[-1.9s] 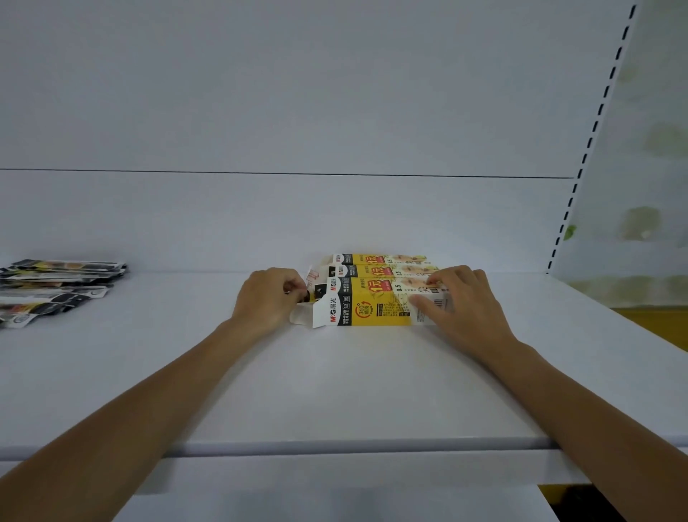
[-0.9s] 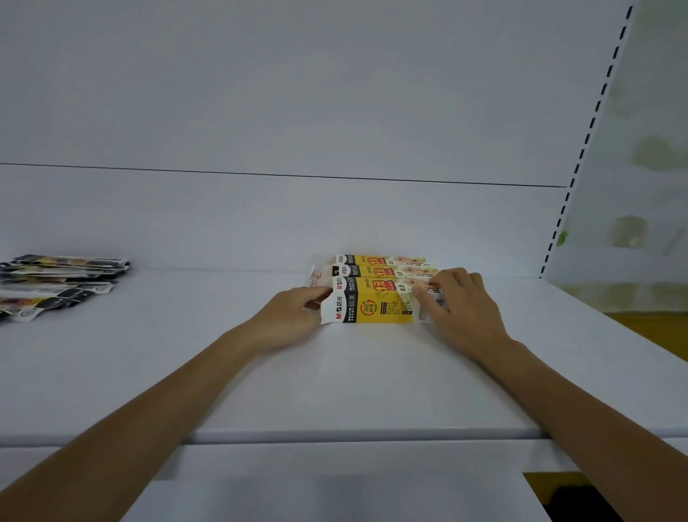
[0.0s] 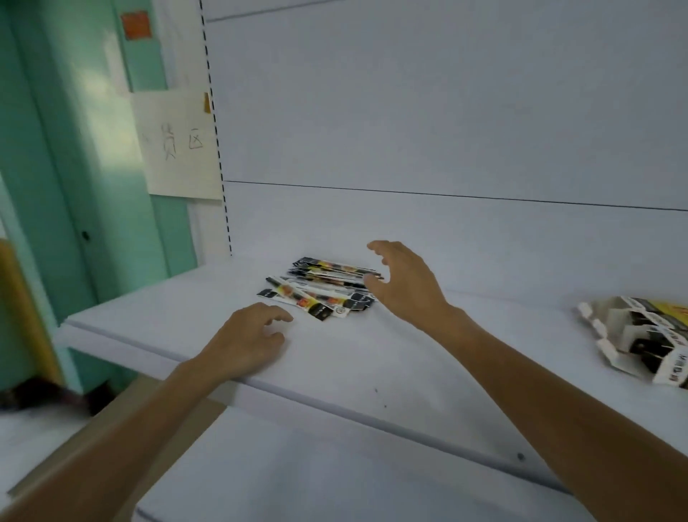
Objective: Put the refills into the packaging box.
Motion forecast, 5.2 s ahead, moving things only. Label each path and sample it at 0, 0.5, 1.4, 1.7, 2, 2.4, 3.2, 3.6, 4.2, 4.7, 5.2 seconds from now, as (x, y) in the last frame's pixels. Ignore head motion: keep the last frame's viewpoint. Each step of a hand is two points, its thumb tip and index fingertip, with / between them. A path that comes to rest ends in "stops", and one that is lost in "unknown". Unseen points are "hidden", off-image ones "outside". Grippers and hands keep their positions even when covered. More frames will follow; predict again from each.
yellow refill box: (669, 361) (669, 361) (669, 361) (669, 361) (669, 361) (669, 361) (669, 361) (669, 361) (669, 361) (669, 361) outside
bunch of packaged pen refills: (299, 299) (324, 308) (324, 272) (282, 266) (274, 268) (301, 281) (348, 298) (353, 301) (445, 321) (563, 322) (551, 329)
left hand: (280, 331)/(295, 316) (274, 295)/(287, 281) (285, 276)/(287, 269) (270, 264)/(262, 268) (269, 267)/(259, 274) (297, 274)/(300, 279) (315, 287)/(316, 282) (324, 305)/(311, 300) (440, 315)/(434, 316) (586, 313)/(580, 332) (587, 326)/(582, 340)
right hand: (365, 271)/(367, 241) (350, 306)/(353, 301) (368, 288)/(365, 286) (332, 306)/(334, 302) (340, 286)/(341, 284) (275, 303)/(291, 304) (352, 299)/(352, 301) (365, 294)/(356, 285) (464, 286)/(462, 297) outside outside

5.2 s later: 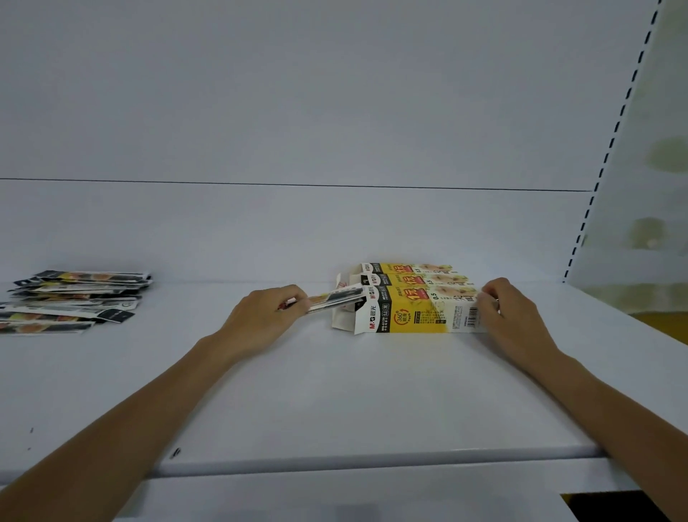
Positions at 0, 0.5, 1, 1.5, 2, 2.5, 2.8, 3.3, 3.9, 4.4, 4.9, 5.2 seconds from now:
bunch of packaged pen refills: (315, 302) (316, 304) (320, 306) (319, 312) (320, 310) (319, 315) (308, 293) (318, 308) (319, 312) (321, 312) (342, 315) (342, 311)
left hand: (307, 297)/(308, 310) (304, 300)/(309, 310) (311, 301)/(315, 311) (311, 307)/(315, 318) (308, 304)/(320, 297) (305, 305)/(319, 300) (292, 288)/(304, 298) (303, 300)/(314, 315) (307, 305)/(320, 302) (303, 304)/(299, 321) (333, 303)/(327, 317) (338, 299)/(333, 317)
right hand: (482, 294)/(482, 303) (480, 295)/(483, 303) (480, 294)/(484, 303) (480, 294)/(485, 302) (483, 293)/(477, 293) (482, 293)/(476, 294) (482, 294)/(477, 293) (482, 293)/(477, 294) (481, 293)/(478, 295) (482, 292)/(473, 293) (478, 293)/(469, 295) (467, 296)/(465, 299)

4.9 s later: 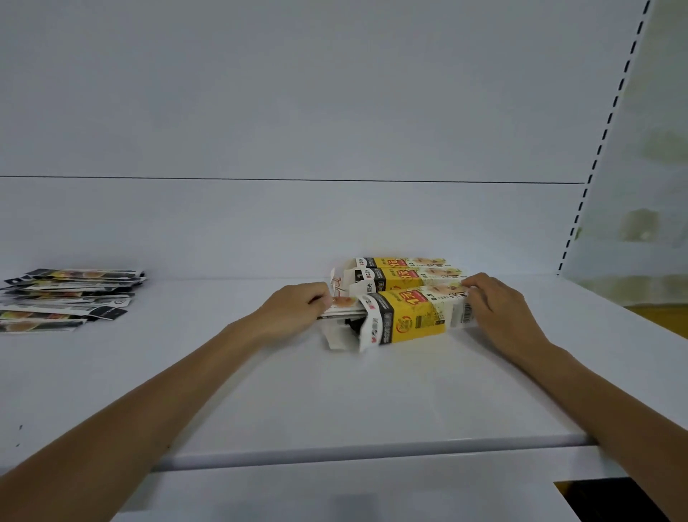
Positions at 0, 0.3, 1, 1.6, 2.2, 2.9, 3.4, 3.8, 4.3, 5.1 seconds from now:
yellow refill box: (415, 314) (403, 308) (399, 313) (400, 312) (396, 311) (394, 310) (392, 308) (391, 307) (392, 309) (408, 305)
bunch of packaged pen refills: (335, 309) (335, 306) (331, 299) (323, 305) (329, 306) (332, 297) (334, 298) (333, 295) hidden hidden
left hand: (326, 297)/(320, 312) (331, 294)/(326, 311) (345, 299)/(342, 306) (320, 316)/(325, 290) (316, 303)/(316, 300) (344, 306)/(351, 287) (327, 297)/(336, 294) (301, 324)/(334, 287) (322, 341)/(364, 314) (352, 315)/(357, 300)
right hand: (471, 285)/(462, 288) (460, 289)/(458, 292) (456, 290)/(461, 295) (442, 293)/(446, 284) (441, 295)/(443, 284) (438, 296)/(440, 282) (437, 295)/(442, 282) (439, 297)/(443, 282) (436, 310)/(441, 282) (451, 304)/(461, 279)

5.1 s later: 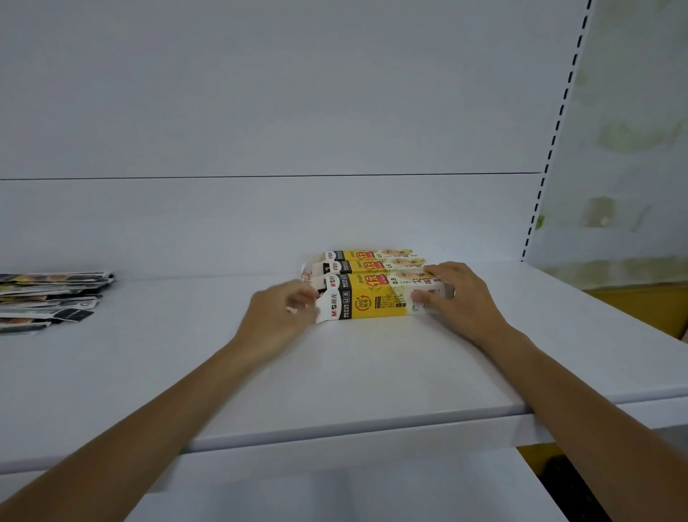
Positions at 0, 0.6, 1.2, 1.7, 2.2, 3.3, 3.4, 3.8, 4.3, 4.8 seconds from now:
yellow refill box: (381, 296) (360, 288) stops
left hand: (315, 307)/(321, 292) (261, 304)/(276, 286) outside outside outside outside outside outside outside outside
right hand: (412, 292)/(423, 268) (371, 265)/(385, 227) (46, 311)/(55, 282) (12, 315)/(15, 298) (17, 296)/(8, 276) outside outside outside outside outside

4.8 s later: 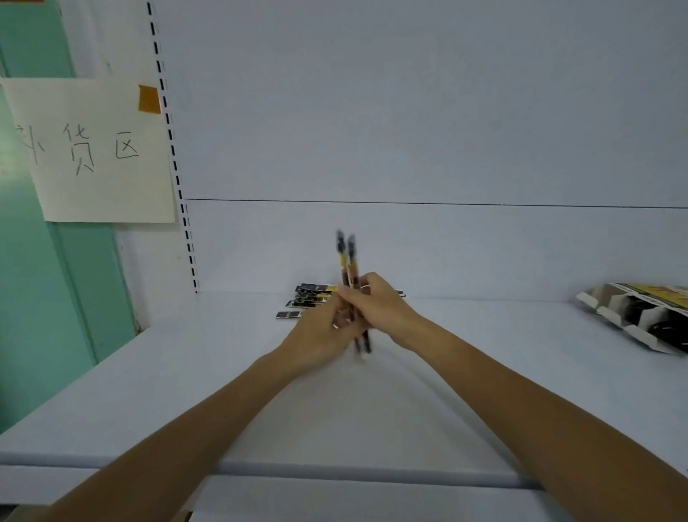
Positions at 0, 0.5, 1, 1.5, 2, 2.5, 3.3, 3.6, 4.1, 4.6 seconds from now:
yellow refill box: (623, 293) (623, 293) (623, 293) (650, 289) outside outside outside outside outside outside
bunch of packaged pen refills: (353, 296) (401, 310) (566, 300) (605, 296) (638, 273) outside outside outside hidden hidden
left hand: (368, 313)/(366, 306) (394, 317)/(378, 305) (541, 290)/(512, 302) (567, 285)/(558, 304) (600, 271)/(573, 286) outside/(684, 382) outside outside outside outside
right hand: (338, 284)/(343, 289) (412, 318)/(397, 302) (563, 292)/(560, 288) (641, 296)/(617, 280) (680, 271)/(655, 234) outside outside outside outside outside

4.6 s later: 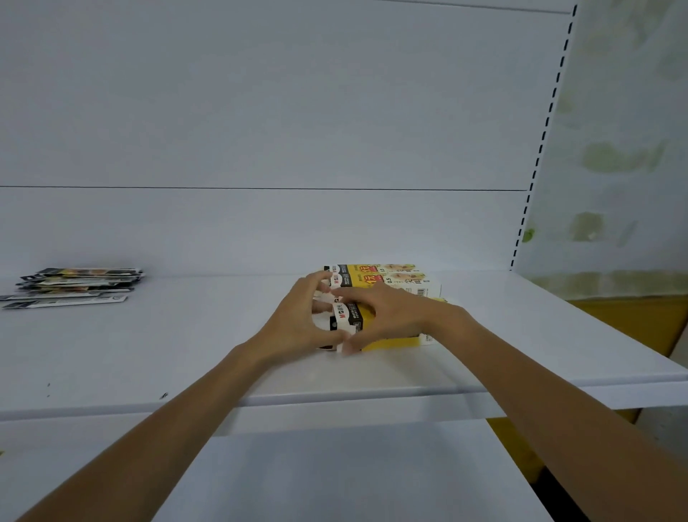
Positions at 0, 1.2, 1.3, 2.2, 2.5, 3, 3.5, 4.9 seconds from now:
yellow refill box: (387, 325) (381, 318) (382, 317) (394, 307) (389, 291) stops
left hand: (352, 335)/(339, 274) (318, 339)/(327, 308) (324, 342)/(337, 314) (321, 322)/(328, 307) (228, 321)/(233, 305) outside outside/(2, 285) (18, 303)/(21, 296)
right hand: (337, 347)/(326, 292) (330, 329)/(325, 287) (332, 327)/(327, 287) (335, 309)/(344, 282) (271, 261)/(272, 229) (66, 269)/(65, 234) (84, 297)/(84, 288) (110, 277)/(111, 273)

